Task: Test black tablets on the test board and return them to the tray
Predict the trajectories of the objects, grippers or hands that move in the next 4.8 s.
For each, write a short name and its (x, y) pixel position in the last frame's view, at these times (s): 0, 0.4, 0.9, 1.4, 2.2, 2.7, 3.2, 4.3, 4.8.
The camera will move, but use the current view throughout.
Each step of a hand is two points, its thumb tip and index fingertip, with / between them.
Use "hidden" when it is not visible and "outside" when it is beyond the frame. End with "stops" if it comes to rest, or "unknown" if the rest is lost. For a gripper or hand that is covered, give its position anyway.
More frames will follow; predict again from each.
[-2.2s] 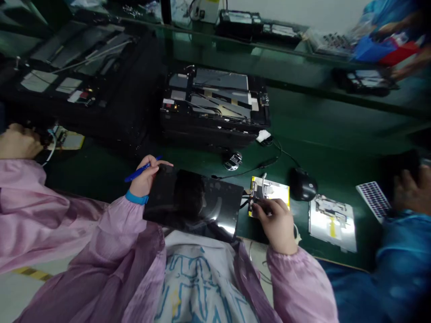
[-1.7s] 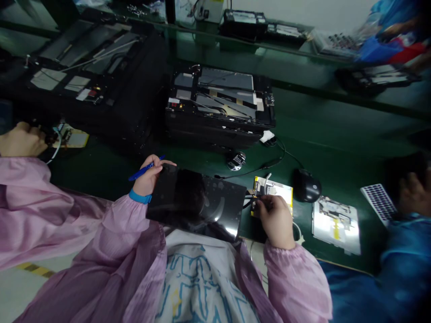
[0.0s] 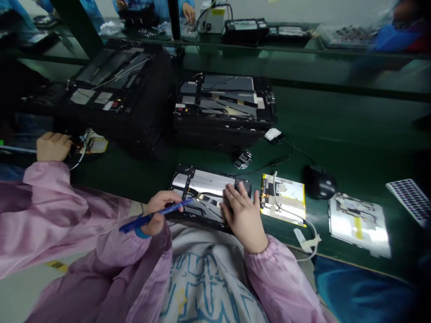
black tablet: (210, 197) (209, 193) (210, 195) (212, 196) (227, 196) hidden hidden hidden hidden
black tablet: (224, 99) (224, 99) (224, 99) (224, 99) (224, 99) (224, 99) (224, 99) (203, 101) (205, 86)
blue pen: (156, 215) (197, 205) (212, 207) (209, 199) (162, 183) (187, 175) (190, 182) (162, 149) (149, 151)
left hand: (155, 213)/(173, 201) (211, 198)/(213, 206) (233, 218)/(230, 218) (229, 200)/(218, 199) (175, 178)/(171, 185) (198, 171)/(195, 179) (206, 176)/(204, 183) (169, 134)/(161, 136) (161, 131)/(157, 137)
right hand: (225, 202)/(223, 189) (238, 204)/(232, 206) (247, 164)/(245, 168) (240, 208)/(238, 209) (267, 207)/(277, 182) unknown

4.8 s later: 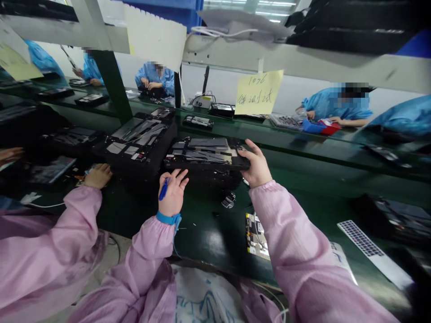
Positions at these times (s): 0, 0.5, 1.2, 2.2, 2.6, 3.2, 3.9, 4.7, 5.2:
black tablet: (207, 153) (207, 248) (201, 243) (218, 238) (216, 245) (202, 238) (216, 249) stops
blue pen: (164, 189) (160, 236) (163, 228) (153, 263) (160, 236) (164, 218) (254, 226) (253, 228) (253, 230)
left hand: (176, 176)/(170, 179) (173, 229)/(165, 228) (170, 221)/(164, 222) (183, 255)/(190, 255) unknown
right hand: (240, 153)/(246, 140) (246, 253)/(251, 234) (218, 249)/(217, 248) (263, 228)/(237, 236) (251, 235)/(245, 235) (258, 233)/(251, 230) (268, 230)/(265, 230) (263, 238)/(259, 231) (263, 238)/(259, 231)

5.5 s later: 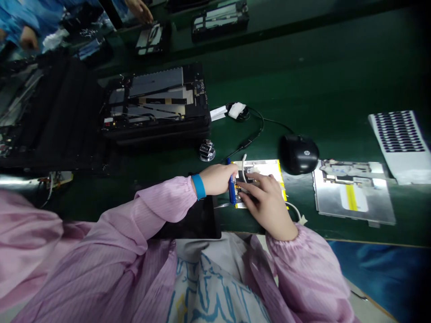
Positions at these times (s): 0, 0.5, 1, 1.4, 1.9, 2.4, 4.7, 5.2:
black tablet: (189, 219) (189, 219) (189, 219) (189, 219) (189, 219) (189, 219) (172, 211) (176, 216)
blue pen: (232, 185) (231, 183) (234, 178) (231, 189) (231, 193) (232, 193) (136, 189) (133, 194)
left hand: (233, 183)/(233, 181) (233, 181)/(231, 178) (249, 181)/(236, 178) (235, 188)/(233, 188) (232, 188)/(232, 191) (230, 188)/(232, 191) (146, 184)/(141, 183) (140, 189)/(133, 190)
right hand: (241, 192)/(237, 184) (242, 193)/(234, 184) (260, 198)/(253, 187) (252, 195)/(250, 195) (248, 197)/(242, 187) (246, 198)/(241, 187) unknown

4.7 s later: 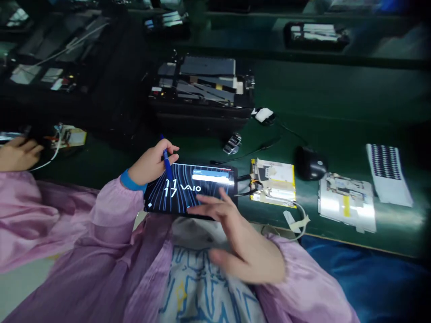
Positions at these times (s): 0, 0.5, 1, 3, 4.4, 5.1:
blue pen: (166, 160) (156, 167) (153, 168) (133, 170) stops
clear protective film: hidden hidden hidden hidden (254, 170) (209, 185)
left hand: (178, 156)/(172, 155) (163, 163)/(156, 162) (160, 161)/(153, 162) (151, 162)/(144, 163) (154, 163)/(146, 161) (154, 164)/(147, 163)

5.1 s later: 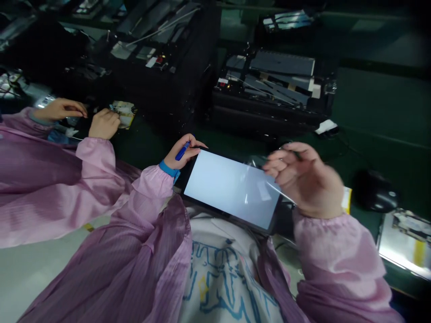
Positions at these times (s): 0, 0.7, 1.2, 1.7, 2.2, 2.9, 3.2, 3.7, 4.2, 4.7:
black tablet: (232, 190) (234, 188) (235, 188) (234, 188) (234, 188) (236, 186) (235, 186) (234, 183) (231, 181) (230, 181)
blue pen: (182, 151) (181, 146) (181, 144) (181, 145) (181, 145) (183, 146) (183, 146) (184, 142) (189, 143) (190, 142)
white cable: (355, 232) (355, 232) (355, 232) (355, 232) (355, 232) (355, 232) (355, 232) (374, 231) (393, 229) (394, 231)
left hand: (202, 150)/(192, 147) (200, 146)/(191, 144) (201, 145)/(192, 142) (200, 146)/(192, 143) (201, 146)/(193, 142) (201, 148)/(193, 144) (202, 148)/(193, 144) (202, 144)/(193, 140) (207, 144)/(193, 138) (207, 142)/(193, 137)
right hand: (302, 157)/(282, 148) (267, 208)/(272, 201) (272, 219)/(286, 185) (269, 219)/(280, 186) (269, 220)/(278, 186) (231, 217)/(228, 204) (230, 217)/(228, 207) (311, 168)/(313, 176) (302, 198)/(293, 203) (300, 200)/(297, 214)

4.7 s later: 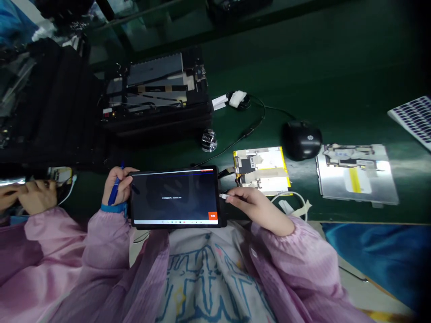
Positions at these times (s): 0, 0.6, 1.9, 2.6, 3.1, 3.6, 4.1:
black tablet: (176, 197) (175, 200) (172, 205) (170, 201) stops
white cable: (296, 195) (290, 198) (274, 207) (282, 194) stops
black cable: (234, 142) (234, 142) (234, 142) (234, 142) (238, 140) (240, 137) (236, 154)
right hand: (225, 196)/(232, 207) (221, 196)/(226, 208) (217, 211)/(215, 204) (240, 149)/(244, 125) (213, 162)/(211, 161) (228, 163)/(228, 157) (219, 200)/(215, 196)

